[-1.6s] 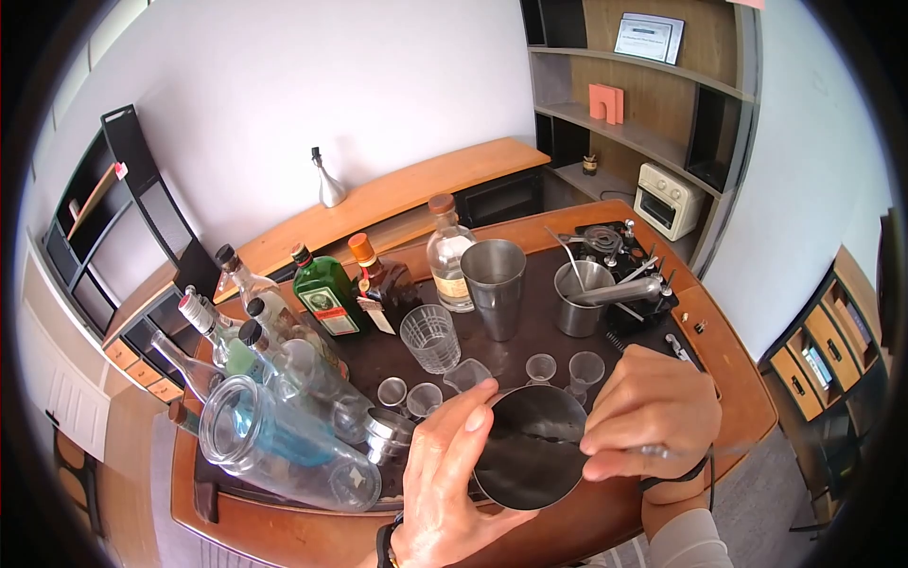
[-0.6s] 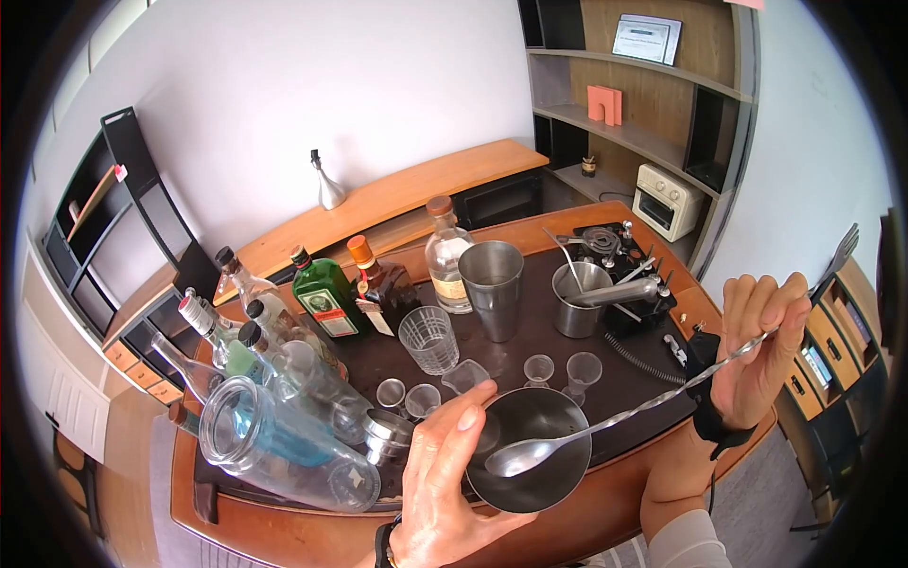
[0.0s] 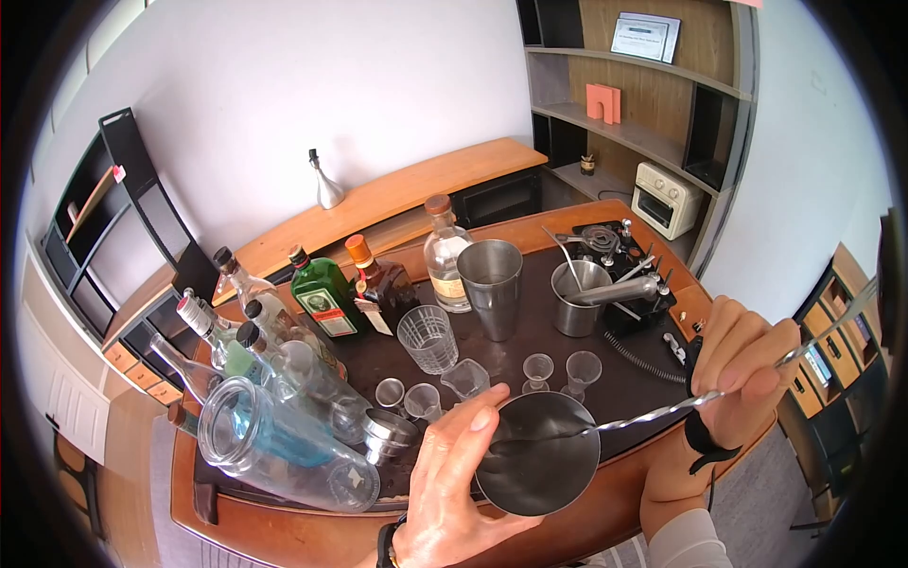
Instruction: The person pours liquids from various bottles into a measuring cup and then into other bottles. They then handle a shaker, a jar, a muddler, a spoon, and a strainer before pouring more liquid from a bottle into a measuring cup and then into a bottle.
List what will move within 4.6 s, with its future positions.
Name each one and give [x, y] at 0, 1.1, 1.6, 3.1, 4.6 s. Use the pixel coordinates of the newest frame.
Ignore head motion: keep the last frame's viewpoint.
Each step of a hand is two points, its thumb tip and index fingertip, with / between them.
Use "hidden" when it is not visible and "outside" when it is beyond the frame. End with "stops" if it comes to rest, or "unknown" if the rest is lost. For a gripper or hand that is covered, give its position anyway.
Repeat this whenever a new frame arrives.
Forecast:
short steel shaker tin: [536, 453] [558, 453] [570, 428] [555, 421] [555, 421]
long twisted bar spoon with fork end: [695, 402] [762, 364] [790, 315] [771, 252] [584, 194]
left hand: [541, 485]/[483, 396] [581, 501]/[511, 398] [587, 479]/[544, 378] [529, 464]/[416, 354] [306, 500]/[186, 412]
right hand: [781, 391]/[736, 372] [871, 334]/[842, 330] [859, 301]/[832, 305] [805, 250]/[784, 241] [576, 196]/[580, 196]

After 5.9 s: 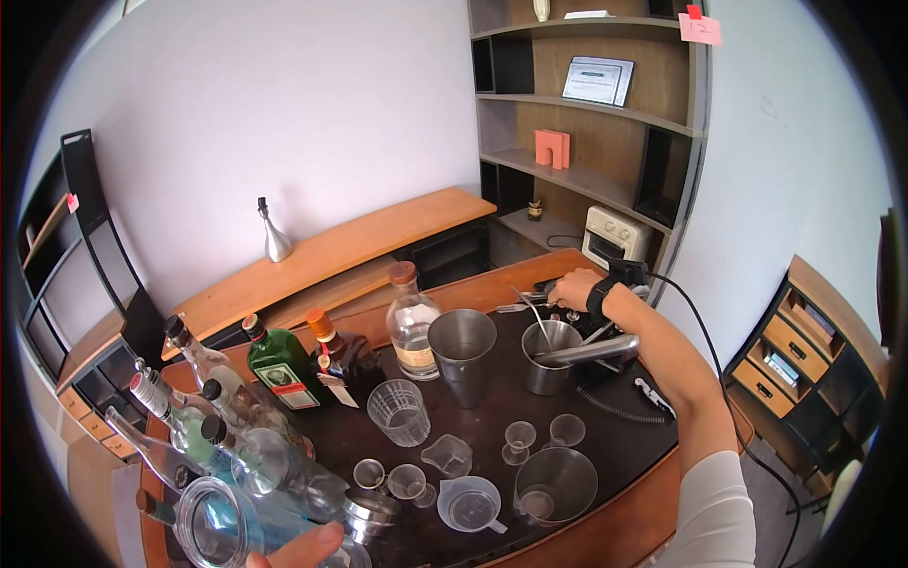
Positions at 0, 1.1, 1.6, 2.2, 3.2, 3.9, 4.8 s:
long twisted bar spoon with fork end: [546, 302] [542, 316] [530, 322] stops
steel cocktail strainer: [548, 291] [548, 291] [548, 291] [548, 291] hidden [581, 231] [511, 475]
left hand: outside/[240, 543] outside/[235, 531] outside/[220, 524] outside/[309, 552] [357, 542]/[331, 520] [357, 555]/[335, 537] [452, 513]/[427, 481]
right hand: [562, 306]/[550, 307] [558, 307]/[545, 305] [578, 274]/[565, 262] [578, 295]/[568, 285] [539, 305]/[533, 301] [605, 206]/[592, 196] [575, 421]/[549, 407]

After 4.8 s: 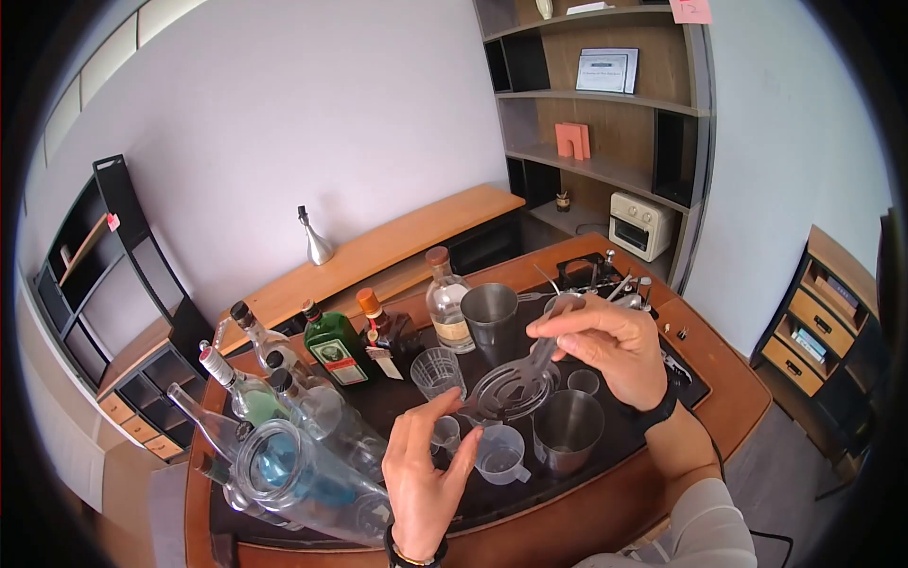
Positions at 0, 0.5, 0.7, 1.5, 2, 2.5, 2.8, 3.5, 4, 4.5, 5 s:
steel cocktail strainer: [516, 386] [519, 404] [516, 394] [496, 409] [495, 399] [508, 424] [504, 427] [489, 417] [503, 409] stops
left hand: [475, 432]/[454, 397] [481, 438]/[475, 427] [472, 435]/[469, 426] [442, 447]/[454, 440] [491, 447]/[425, 386] [466, 438]/[459, 410] [459, 436]/[462, 420] [458, 434]/[449, 420] [468, 445]/[466, 452] [471, 448]/[469, 463] [472, 446]/[465, 449]
right hand: [562, 340]/[539, 326] [580, 366]/[601, 364] [580, 363]/[608, 355] [569, 435]/[560, 407] [576, 399]/[548, 384] [567, 396]/[537, 371] [562, 399]/[538, 372] [555, 402]/[543, 391] [564, 404]/[553, 391] [564, 404]/[556, 388] [567, 402]/[560, 394]

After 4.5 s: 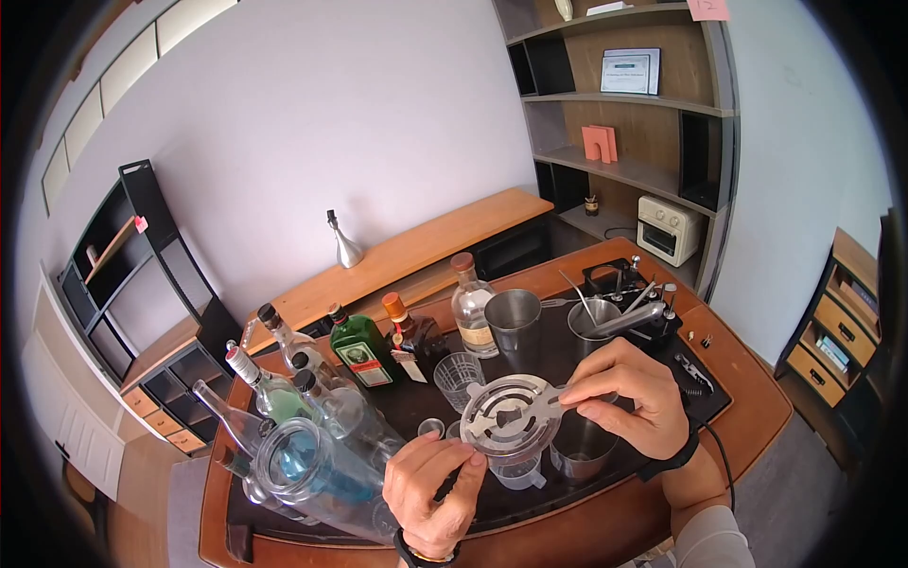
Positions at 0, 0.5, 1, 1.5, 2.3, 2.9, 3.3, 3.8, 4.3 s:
steel cocktail strainer: [516, 415] [515, 409] [519, 397] [514, 403] [502, 408] [497, 408] [498, 409] [499, 408] [500, 419]
left hand: [483, 452]/[479, 466] [484, 450]/[476, 453] [499, 450]/[467, 431] [488, 449]/[448, 401] [477, 440]/[458, 409] [472, 439]/[459, 412] [472, 441]/[458, 414] [473, 442]/[460, 412] [451, 432]/[459, 425]
right hand: [575, 413]/[567, 397] [578, 411]/[571, 403] [575, 411]/[568, 394] [565, 423]/[556, 410] [564, 426]/[547, 415] [558, 422]/[543, 406] stops

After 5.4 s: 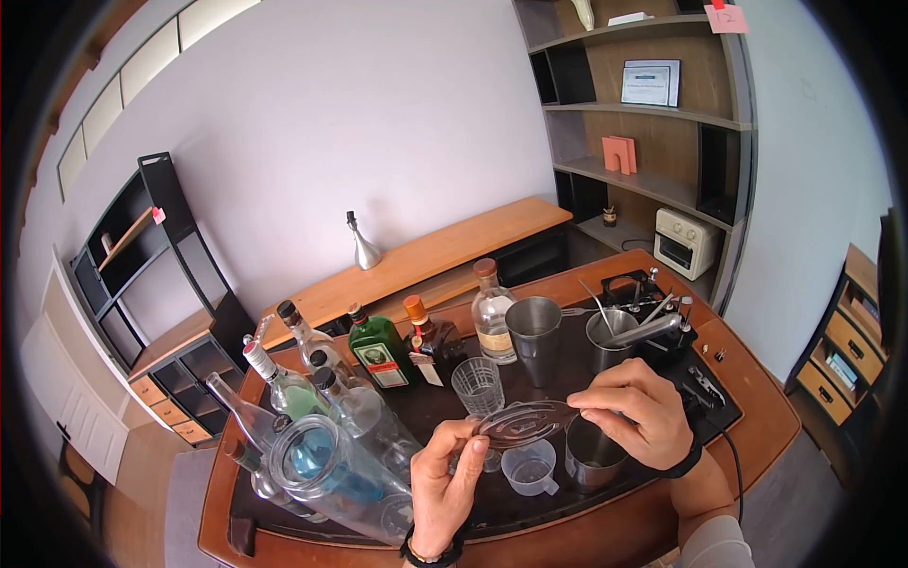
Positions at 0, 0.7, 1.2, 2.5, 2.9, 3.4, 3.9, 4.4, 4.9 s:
steel cocktail strainer: [528, 422] [526, 429] [538, 430] [545, 438] [543, 437] [545, 437] [531, 430] [528, 412] [527, 411]
left hand: [483, 438]/[482, 430] [504, 446]/[504, 423] [510, 448]/[509, 424] [504, 445]/[494, 430] [508, 447]/[480, 419] [509, 449]/[482, 417] [502, 445]/[489, 433] [497, 443]/[487, 443] [493, 436]/[483, 440]
right hand: [585, 415]/[573, 397] [592, 411]/[585, 399] [593, 410]/[590, 403] [595, 415]/[599, 414] [594, 417]/[598, 415] [594, 417]/[600, 415] [585, 414]/[591, 399] [581, 421]/[579, 388] [579, 421]/[575, 380]

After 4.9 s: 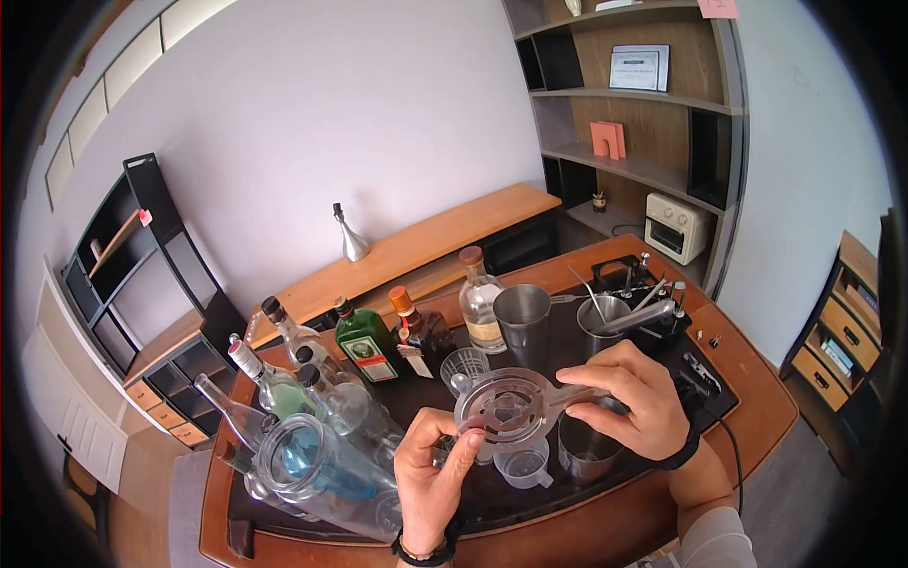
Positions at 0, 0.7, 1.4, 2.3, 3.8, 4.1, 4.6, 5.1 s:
steel cocktail strainer: [515, 406] [507, 409] [510, 404] [516, 412] [508, 421] [510, 418] [479, 435] [499, 448]
left hand: [481, 432]/[471, 436] [467, 425]/[462, 435] [459, 420]/[470, 430] [463, 417]/[474, 443] [455, 419]/[468, 448] [458, 421]/[470, 436] [421, 421]/[425, 452] [448, 418]/[452, 451]
right hand: [570, 416]/[565, 373] [568, 420]/[561, 382] [572, 417]/[567, 380] [575, 423]/[569, 383] [568, 427]/[561, 387] [569, 422]/[560, 386] [560, 461]/[546, 424] [579, 500]/[572, 473]

